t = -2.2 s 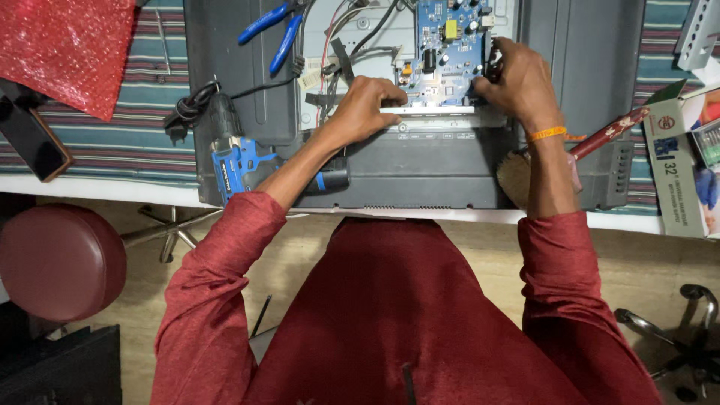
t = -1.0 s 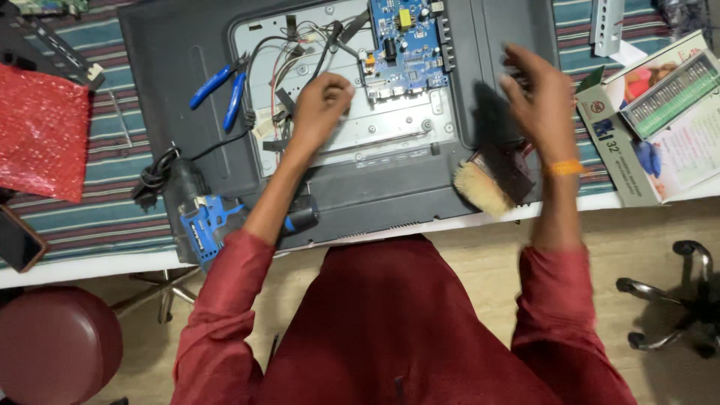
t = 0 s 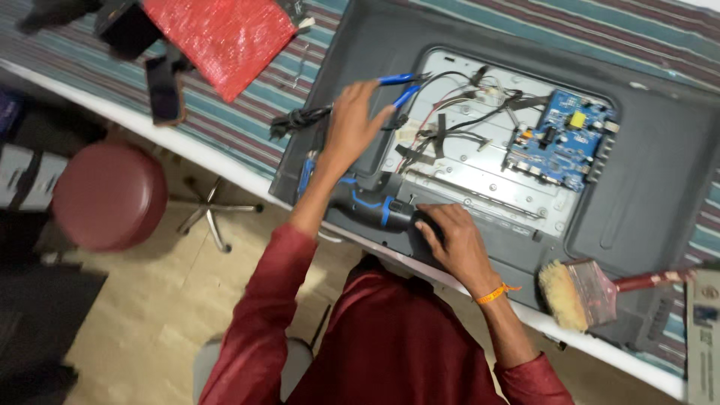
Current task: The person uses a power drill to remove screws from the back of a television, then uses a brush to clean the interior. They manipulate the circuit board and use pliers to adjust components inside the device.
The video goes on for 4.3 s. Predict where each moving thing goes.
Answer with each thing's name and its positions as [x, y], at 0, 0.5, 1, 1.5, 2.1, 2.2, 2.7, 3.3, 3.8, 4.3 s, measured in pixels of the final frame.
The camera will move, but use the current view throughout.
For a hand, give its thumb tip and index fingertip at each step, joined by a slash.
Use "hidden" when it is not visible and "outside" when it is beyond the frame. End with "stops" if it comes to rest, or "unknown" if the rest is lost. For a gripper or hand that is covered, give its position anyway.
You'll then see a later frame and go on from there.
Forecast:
blue-handled cutting pliers: [403, 88] [419, 110] [440, 207] [427, 225] [436, 243] [438, 244] [421, 258] [479, 223] [472, 208] [471, 203]
left hand: [386, 111]/[373, 87] [422, 115]/[420, 98] [426, 168]/[444, 164] [414, 173]/[431, 180] [404, 179]/[400, 191] [408, 195]/[402, 209] [416, 225]/[419, 227] [430, 177]/[414, 174] [440, 170]/[444, 166] [447, 173]/[460, 165]
right hand: [420, 227]/[423, 210] [415, 210]/[448, 183] [417, 225]/[467, 198] [407, 244]/[448, 216] [431, 262]/[448, 237] [423, 265]/[455, 240] [398, 277]/[444, 251] [462, 233]/[494, 224] [458, 216]/[490, 205] [466, 205]/[487, 198]

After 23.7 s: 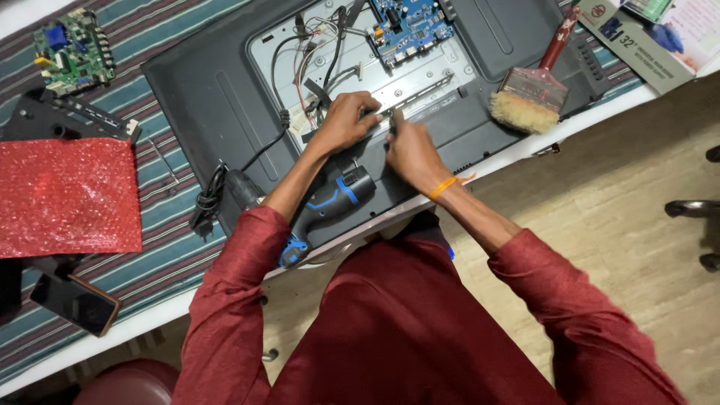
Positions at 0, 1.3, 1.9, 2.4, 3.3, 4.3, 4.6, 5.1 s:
blue-handled cutting pliers: hidden [323, 130] [345, 134] [347, 134] [232, 141] [393, 114] [473, 128] [486, 126]
paintbrush with red handle: [536, 87] [535, 94] [419, 138] [551, 67] outside [561, 11] [560, 22] [560, 19]
left hand: [381, 119]/[379, 108] [330, 128]/[322, 112] [351, 142]/[352, 120] [350, 143]/[352, 122] [250, 114]/[251, 108] [421, 102]/[413, 96] [526, 129]/[501, 113] [483, 90]/[462, 81]

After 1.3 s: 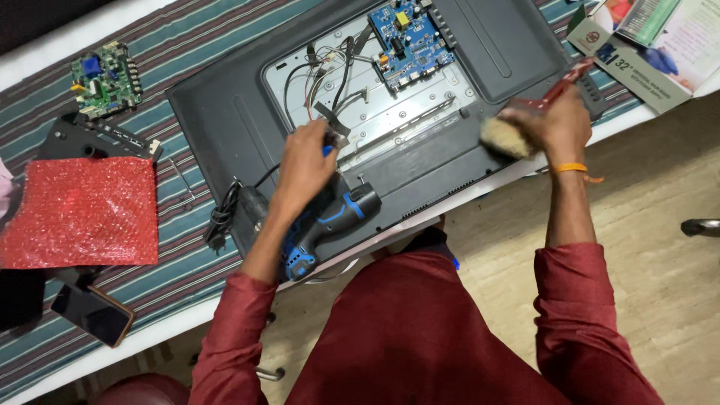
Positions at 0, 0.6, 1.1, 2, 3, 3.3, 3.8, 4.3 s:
blue-handled cutting pliers: [328, 146] [349, 151] [351, 151] [243, 154] [394, 131] [471, 147] [483, 145] [483, 145]
paintbrush with red handle: [529, 116] [419, 154] [540, 89] [478, 15] [551, 41] [551, 51] [551, 49] outside
left hand: [335, 144]/[328, 129] [355, 159]/[356, 137] [354, 160]/[356, 140] [261, 129]/[263, 124] [420, 121]/[413, 116] [520, 148]/[497, 132] [479, 111]/[459, 103] [433, 79]/[411, 75]
right hand: [506, 119]/[552, 100] [424, 161]/[409, 148] [483, 82]/[469, 84] [440, 50]/[440, 42] [560, 34]/[568, 27] [546, 45]/[563, 32] [530, 50]/[565, 4] [497, 18]/outside

